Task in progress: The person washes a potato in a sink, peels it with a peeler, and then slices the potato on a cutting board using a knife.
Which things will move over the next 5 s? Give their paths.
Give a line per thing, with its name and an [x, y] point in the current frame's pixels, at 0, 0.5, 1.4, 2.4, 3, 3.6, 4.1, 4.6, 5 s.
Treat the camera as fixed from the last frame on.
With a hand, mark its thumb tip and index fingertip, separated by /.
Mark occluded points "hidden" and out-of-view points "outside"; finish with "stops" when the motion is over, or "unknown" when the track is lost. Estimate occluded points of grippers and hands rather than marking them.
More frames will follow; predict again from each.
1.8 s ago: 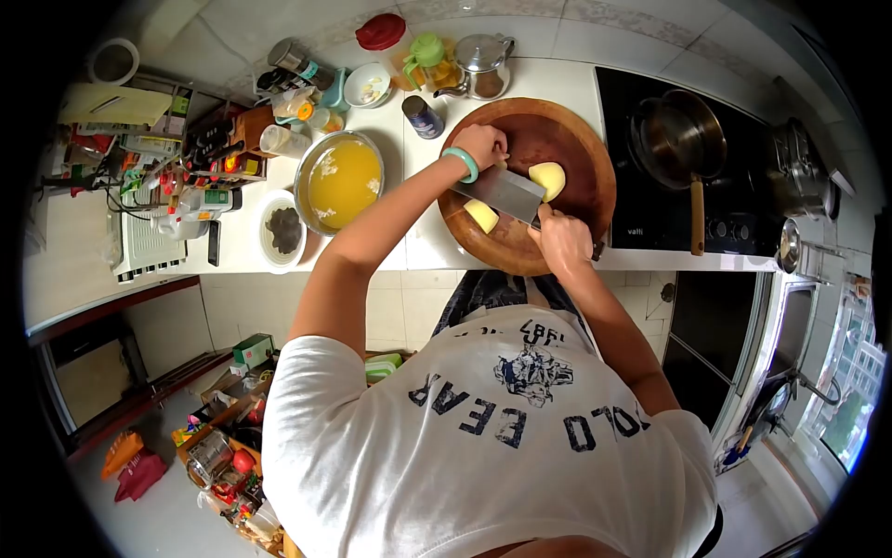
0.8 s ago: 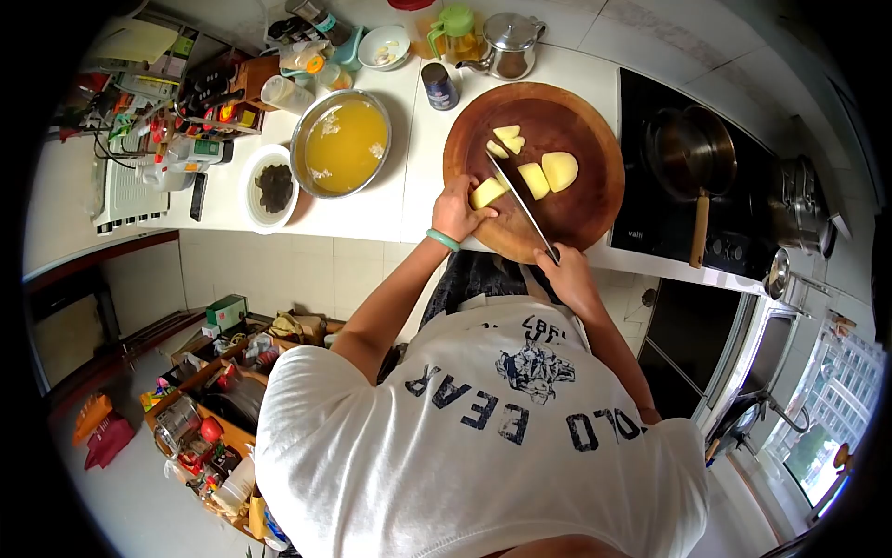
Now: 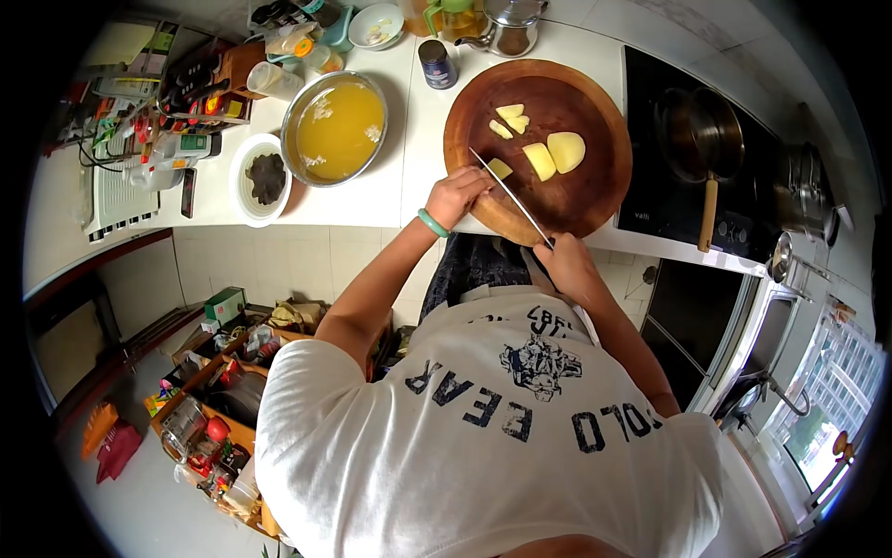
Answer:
peeled potato chunk: [495, 172] [500, 170] [506, 182] [509, 178] [507, 179] [507, 186] stops
left hand: [485, 189]/[490, 182] [483, 191]/[491, 183] [512, 200]/[490, 172] [497, 194]/[501, 186] stops
right hand: [537, 247]/[548, 246] [535, 241]/[540, 239] [544, 241]/[550, 242] [545, 248]/[553, 247] [547, 236]/[555, 237] [535, 229]/[545, 232] [537, 237]/[548, 240] [539, 225]/[549, 227] [528, 230]/[540, 234]

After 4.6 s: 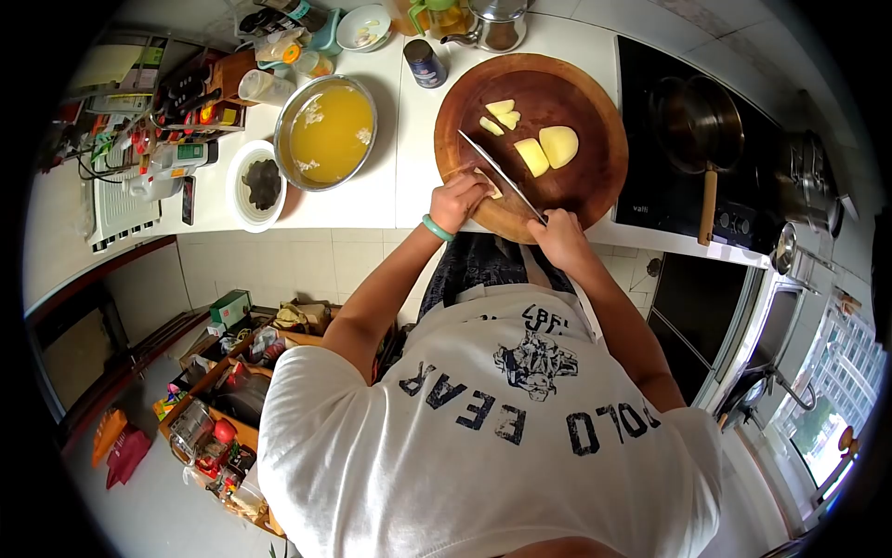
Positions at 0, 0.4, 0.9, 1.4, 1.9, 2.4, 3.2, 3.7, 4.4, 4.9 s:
steel cleaver with black handle: [499, 173] [492, 178] [487, 172] [485, 176] [486, 143] [520, 129] [574, 157] [594, 187] [481, 170] [524, 146]
peeled potato chunk: [491, 186] [491, 190] [488, 187] [486, 188] [494, 171] [534, 140] hidden hidden hidden hidden
thick peeled potato slab: [531, 156] [531, 156] [531, 156] [531, 156] [531, 156] [531, 156] [531, 156] [536, 159] [451, 202] [492, 171]
left hand: [486, 194]/[487, 188] [489, 194]/[489, 188] [487, 194]/[485, 189] [487, 194]/[488, 189] [490, 183]/[488, 176] [522, 152]/[520, 130] [521, 122]/[533, 107] [546, 182]/[540, 139] [467, 215]/[444, 186] [503, 185]/[483, 157]
right hand: [531, 222]/[543, 223] [521, 227]/[534, 230] [524, 219]/[538, 221] [515, 224]/[530, 228] [519, 190]/[535, 190] [548, 174]/[569, 167] [609, 207]/[630, 202] [621, 250]/[632, 261] [513, 212]/[526, 207] [547, 198]/[556, 207]

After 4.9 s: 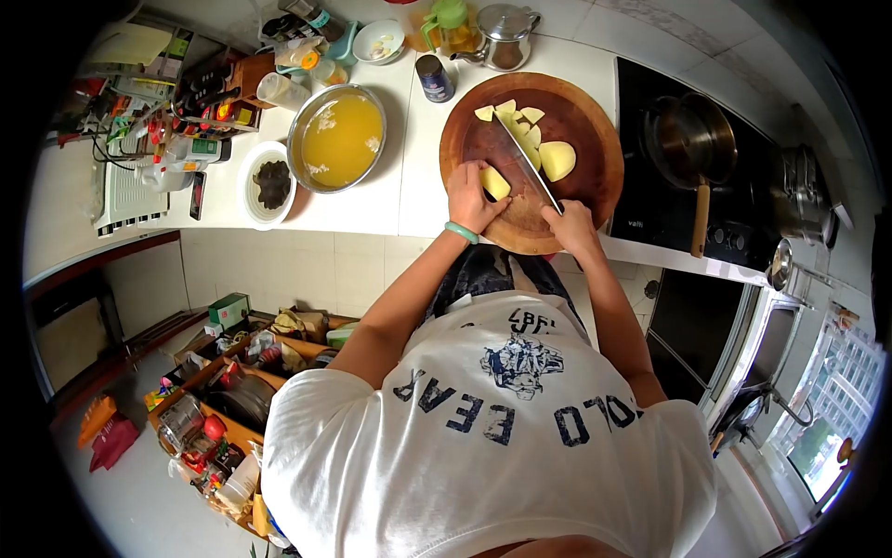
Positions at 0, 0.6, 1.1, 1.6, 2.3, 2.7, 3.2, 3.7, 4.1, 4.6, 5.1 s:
steel cleaver with black handle: [524, 159] [513, 187] [508, 193] [504, 192] [543, 154] [553, 192] [516, 189] [511, 186] [507, 191] [508, 183] [499, 188]
left hand: [503, 196]/[485, 168] [488, 201]/[474, 170] [490, 195]/[479, 179] [489, 197]/[479, 180] [465, 116]/[467, 112] [481, 200]/[505, 171] [493, 206]/[477, 179] [489, 198]/[492, 186] stops
right hand: [544, 208]/[553, 219] [541, 240]/[552, 249] [546, 238]/[559, 241] [537, 236]/[550, 237] [575, 210]/[587, 215] [581, 250]/[588, 254] [542, 238]/[552, 242] [544, 237]/[553, 240] [542, 239]/[554, 243] [537, 230]/[548, 235] [530, 233]/[546, 234]

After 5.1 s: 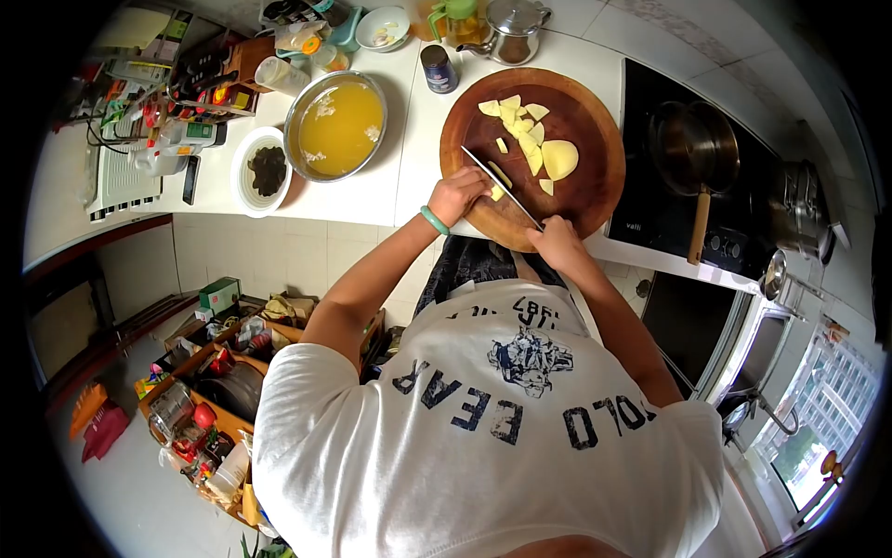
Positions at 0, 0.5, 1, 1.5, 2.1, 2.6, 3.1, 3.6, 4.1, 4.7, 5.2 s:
steel cleaver with black handle: [499, 184] [496, 180] [496, 177] [496, 183] [494, 182] [498, 188] [496, 188] [486, 180] [505, 168] [579, 191] [613, 194]
thick peeled potato slab: [498, 184] [497, 184] [496, 185] [496, 183] [496, 183] [494, 183] [495, 182] [493, 180] [494, 182] [514, 153] [518, 142]
left hand: [488, 193]/[488, 187] [484, 193]/[487, 189] [486, 194]/[487, 190] [480, 194]/[485, 188] [479, 194]/[485, 189] [480, 196]/[485, 191] [478, 194]/[484, 189] [476, 194]/[482, 188] [491, 199]/[485, 188] [524, 176]/[495, 126] [560, 176]/[580, 144]
right hand: [529, 231]/[545, 233] [530, 230]/[543, 234] [524, 223]/[539, 227] [528, 231]/[542, 236] [524, 231]/[540, 234] [529, 237]/[543, 239] [530, 237]/[543, 241] [515, 225]/[531, 229] [532, 221]/[543, 222] [587, 251]/[589, 265] [606, 254]/[606, 267]

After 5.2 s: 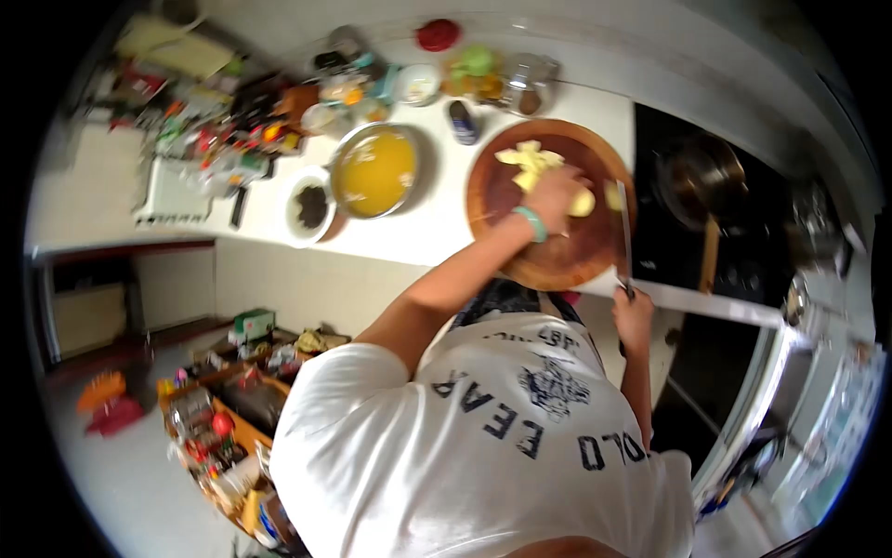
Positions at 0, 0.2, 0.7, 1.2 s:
steel cleaver with black handle: [622, 230] [622, 228] [579, 244] [588, 239]
rounded peeled potato end: [580, 202] [561, 212] [514, 239] [525, 232]
left hand: [570, 215]/[586, 184] [572, 213]/[586, 191] [523, 255]/[516, 221] [540, 248]/[520, 218]
right hand: [617, 289]/[618, 302] [621, 288]/[621, 301] [604, 301]/[610, 315] [608, 288]/[618, 296]

